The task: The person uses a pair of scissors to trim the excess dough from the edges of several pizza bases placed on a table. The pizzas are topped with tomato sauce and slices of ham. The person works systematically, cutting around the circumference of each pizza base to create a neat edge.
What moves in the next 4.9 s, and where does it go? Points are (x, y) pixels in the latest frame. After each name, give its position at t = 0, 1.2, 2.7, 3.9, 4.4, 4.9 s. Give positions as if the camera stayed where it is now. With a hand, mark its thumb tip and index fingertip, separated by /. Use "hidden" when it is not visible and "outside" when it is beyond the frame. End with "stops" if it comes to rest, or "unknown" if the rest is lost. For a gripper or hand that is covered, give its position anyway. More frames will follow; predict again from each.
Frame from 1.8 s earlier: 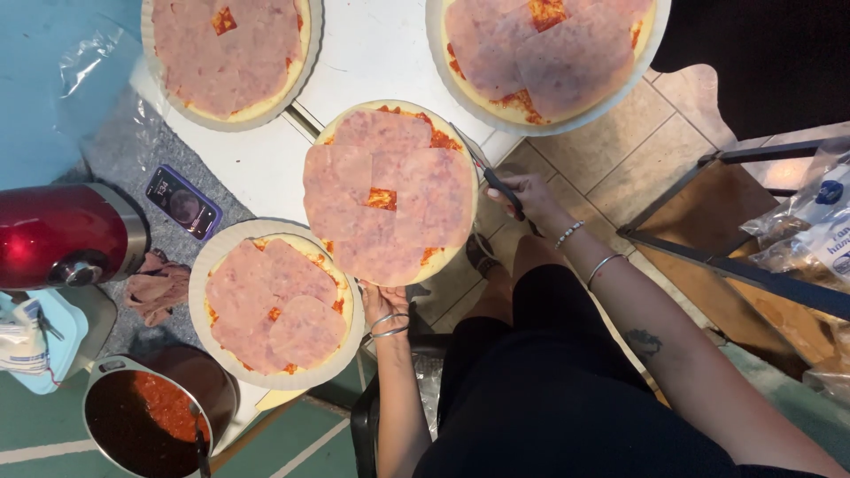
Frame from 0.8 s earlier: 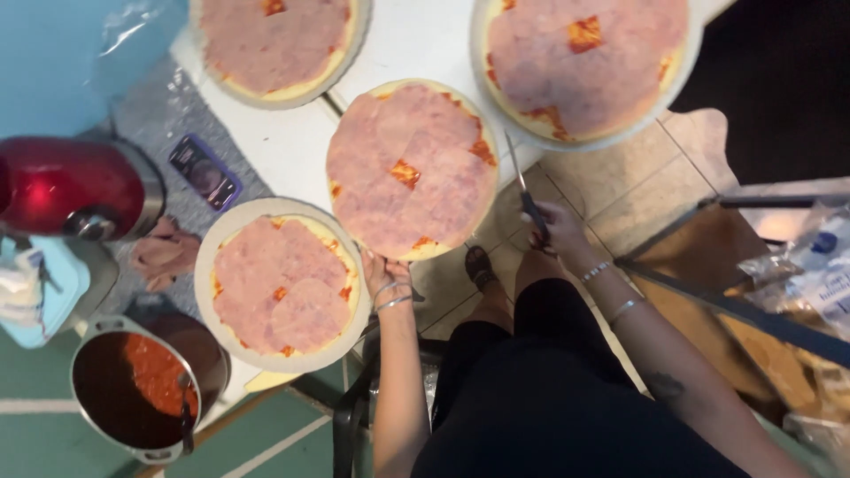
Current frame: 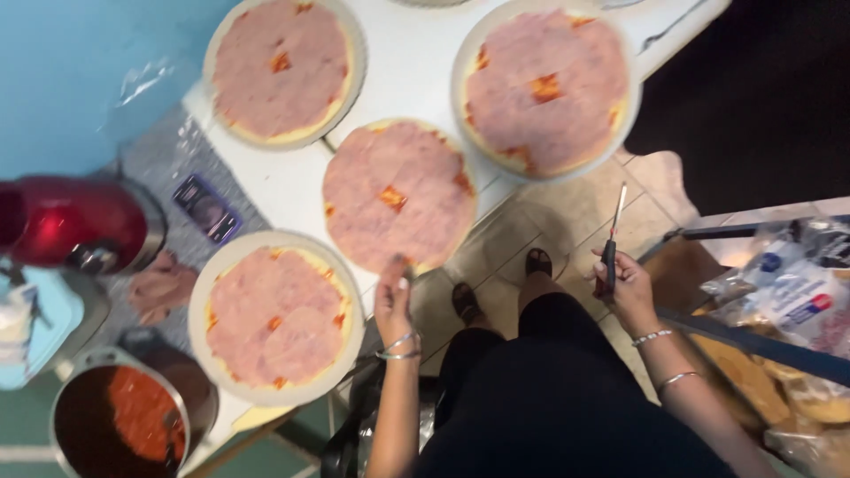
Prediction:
black-handled scissors: (611, 246) (636, 171) (651, 138) (645, 129) stops
ham pizza on trimmed plate: (398, 197) (416, 184) stops
ham pizza on paper plate: (546, 89) (601, 62) (625, 48) (666, 22) (656, 30) (664, 24)
left hand: (404, 280)/(391, 263) (549, 204)/(548, 203) (580, 194)/(577, 194) (590, 185)/(584, 189) stops
right hand: (594, 264)/(596, 251) (641, 189)/(622, 190) (644, 150)/(645, 166) (641, 145)/(636, 160) (644, 148)/(640, 163) (643, 145)/(650, 163)

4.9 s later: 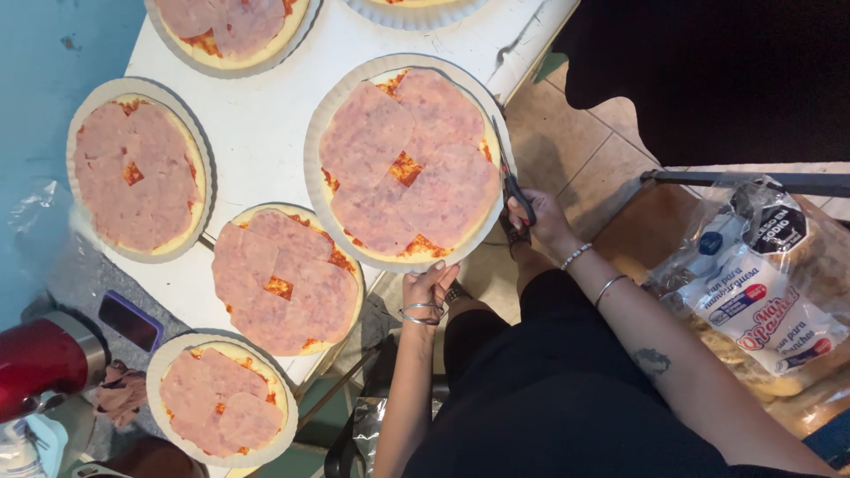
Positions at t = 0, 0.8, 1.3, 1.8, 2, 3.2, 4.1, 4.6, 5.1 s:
left hand: (446, 259)/(443, 259) (428, 266)/(423, 263) (439, 268)/(427, 248) (429, 271)/(414, 248) (428, 271)/(414, 247) (432, 266)/(423, 252) (434, 268)/(424, 250) (430, 273)/(421, 254) (415, 278)/(409, 261)
right hand: (503, 198)/(515, 216) (505, 210)/(504, 208) (501, 194)/(500, 194) (500, 206)/(500, 209) (501, 187)/(502, 191) (491, 199)/(487, 198) (493, 195)/(491, 198) (498, 198)/(497, 193) (498, 210)/(497, 204)

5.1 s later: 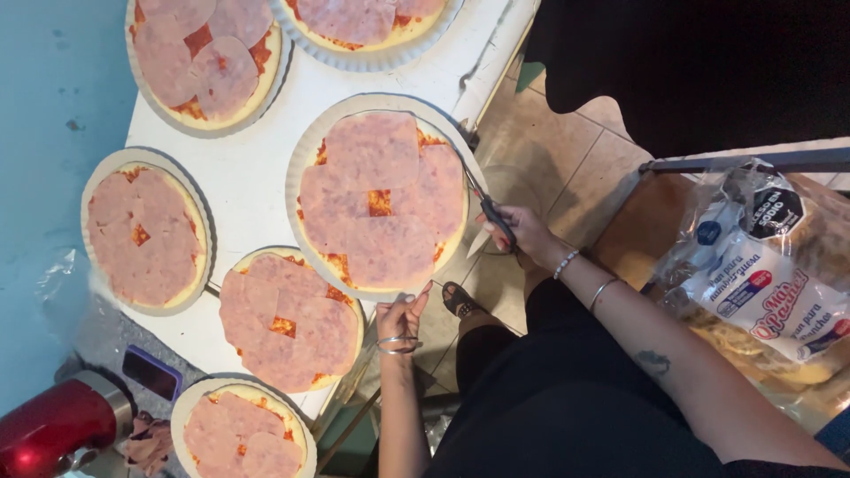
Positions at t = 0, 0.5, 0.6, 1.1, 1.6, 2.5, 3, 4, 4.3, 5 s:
black-handled scissors: (485, 200) (481, 186) (482, 191) (478, 178) (475, 217) (480, 207) (475, 189) (484, 219) (479, 203) (472, 186)
left hand: (414, 300)/(406, 285) (411, 302)/(404, 284) (409, 306)/(402, 287) (406, 306)/(399, 288) (427, 287)/(413, 262) (412, 289)/(401, 271) (408, 290)/(400, 273) (393, 277)/(384, 263) stops
right hand: (482, 227)/(480, 221) (481, 208)/(483, 208) (484, 214)/(482, 210) (480, 201)/(479, 197) (469, 240)/(469, 237) (476, 234)/(474, 225) (474, 209)/(472, 213) (481, 240)/(476, 235) (475, 224)/(471, 223) (470, 206)/(476, 217)

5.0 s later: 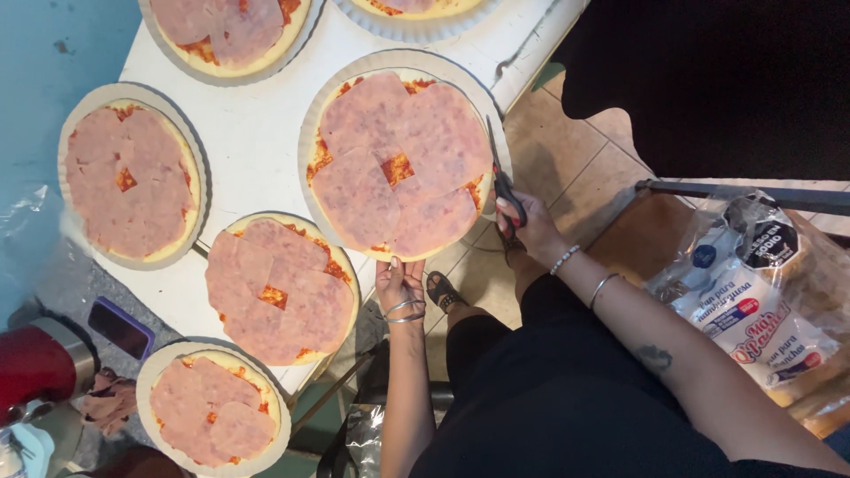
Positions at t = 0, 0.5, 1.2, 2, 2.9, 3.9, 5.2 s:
black-handled scissors: (499, 177) (494, 201) (492, 184) (490, 181) (498, 179) (487, 184) (507, 205)
left hand: (396, 257)/(387, 241) (408, 261)/(403, 244) (396, 264)/(396, 252) (397, 265)/(396, 251) (381, 261)/(381, 249) (366, 262)/(358, 248) (396, 272)/(399, 258)
right hand: (494, 197)/(498, 209) (488, 224)/(484, 224) (488, 207)/(495, 217) (489, 201)/(498, 216) (493, 201)/(494, 205) (482, 204)/(484, 211) (501, 225)/(500, 232)

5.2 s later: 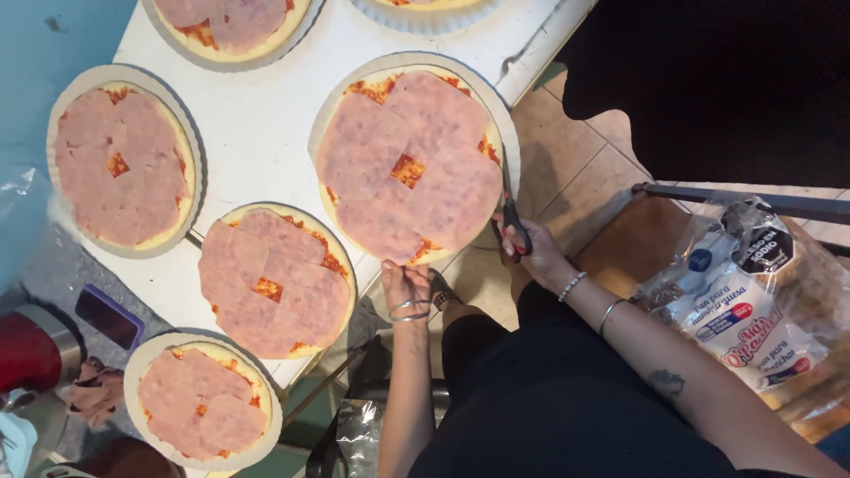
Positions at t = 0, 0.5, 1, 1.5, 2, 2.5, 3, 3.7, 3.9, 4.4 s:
black-handled scissors: (507, 202) (501, 183) (505, 180) (506, 170) (504, 183) (505, 173) (499, 176) (500, 193) (496, 178) (497, 179)
ham pizza on paper plate: (409, 165) (399, 161) (400, 163) (402, 167) (399, 174) (400, 178) (395, 180) (395, 163) stops
left hand: (393, 267)/(396, 253) (377, 256)/(380, 239) (377, 260)/(380, 245) (378, 262)/(383, 248) (367, 266)/(373, 250) (366, 268)/(373, 252) (359, 271)/(364, 255) (375, 256)/(362, 238) stops
right hand: (501, 222)/(500, 229) (502, 199)/(500, 218) (496, 197)/(497, 211) (499, 191)/(502, 203) (497, 207)/(499, 211) (497, 198)/(497, 197) (493, 202)/(495, 195) (486, 214)/(488, 211) (481, 195)/(482, 196) (482, 199)/(484, 193)

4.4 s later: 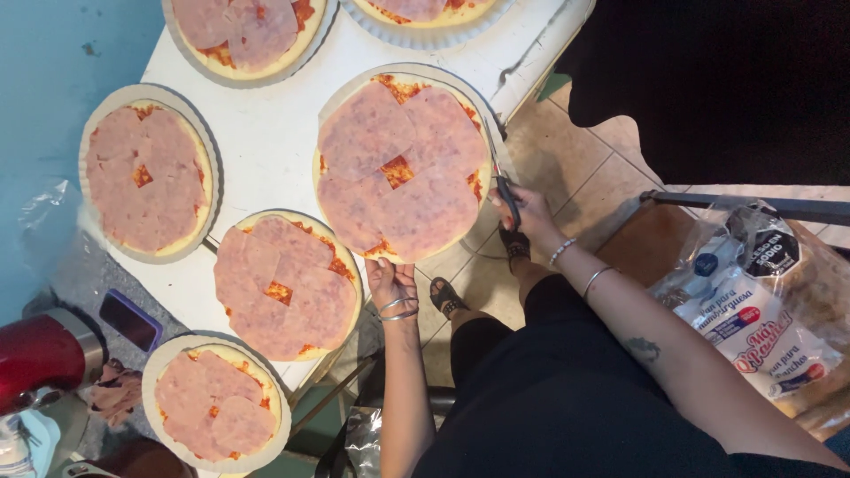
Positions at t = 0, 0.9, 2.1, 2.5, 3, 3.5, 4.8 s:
black-handled scissors: (501, 181) (497, 190) (499, 170) (499, 188) (492, 208) (492, 192) (486, 171)
left hand: (382, 257)/(370, 239) (385, 263)/(388, 246) (365, 261)/(373, 246) (359, 263)/(368, 248) (399, 256)/(404, 240) (398, 258)/(401, 246) (387, 265)/(391, 253)
right hand: (486, 199)/(488, 194) (483, 208)/(485, 204) (489, 190)/(490, 188) (487, 210)/(491, 205) (480, 227)/(479, 222) (483, 213)/(481, 207) (476, 193)/(481, 197)

